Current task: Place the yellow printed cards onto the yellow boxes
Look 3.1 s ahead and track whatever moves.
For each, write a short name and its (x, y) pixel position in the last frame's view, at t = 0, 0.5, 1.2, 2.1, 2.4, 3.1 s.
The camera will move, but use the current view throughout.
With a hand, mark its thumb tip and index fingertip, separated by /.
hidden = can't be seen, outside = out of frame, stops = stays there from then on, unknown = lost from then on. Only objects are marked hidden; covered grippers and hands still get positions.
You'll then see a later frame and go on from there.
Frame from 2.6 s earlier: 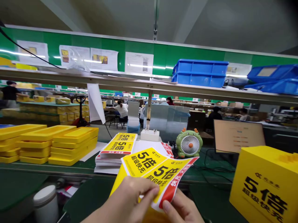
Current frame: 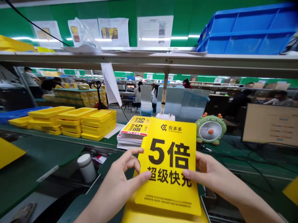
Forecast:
yellow printed sticker card: (169, 165) (165, 174) (164, 172) stops
left hand: (151, 168)/(144, 151) (149, 179)/(143, 160) (148, 178)/(143, 160) (149, 178)/(142, 160) (148, 177)/(142, 159) (147, 176)/(141, 159)
right hand: (182, 171)/(175, 158) (177, 179)/(168, 164) (177, 180)/(168, 165) (176, 179)/(167, 164) (176, 178)/(167, 165) (176, 177)/(167, 167)

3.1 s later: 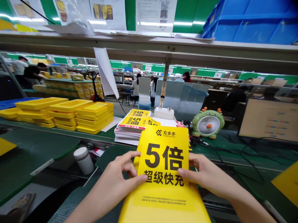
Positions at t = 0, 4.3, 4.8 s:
large yellow box: (163, 201) (148, 146) (147, 145)
left hand: (146, 172)/(140, 154) (130, 132)/(135, 134) (147, 123)/(145, 123)

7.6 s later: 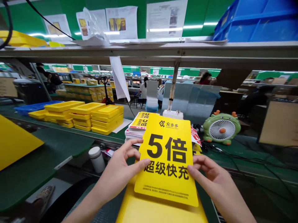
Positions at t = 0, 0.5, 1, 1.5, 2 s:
yellow printed sticker card: (167, 158) (164, 165) (164, 163) (166, 160) (165, 163)
left hand: (149, 159)/(142, 143) (148, 164)/(141, 147) (149, 164)/(143, 149) (150, 162)/(143, 144) (151, 164)/(144, 148)
right hand: (188, 166)/(190, 165) (184, 170)/(184, 170) (184, 170)/(185, 171) (187, 167)/(188, 167) (185, 168)/(187, 170)

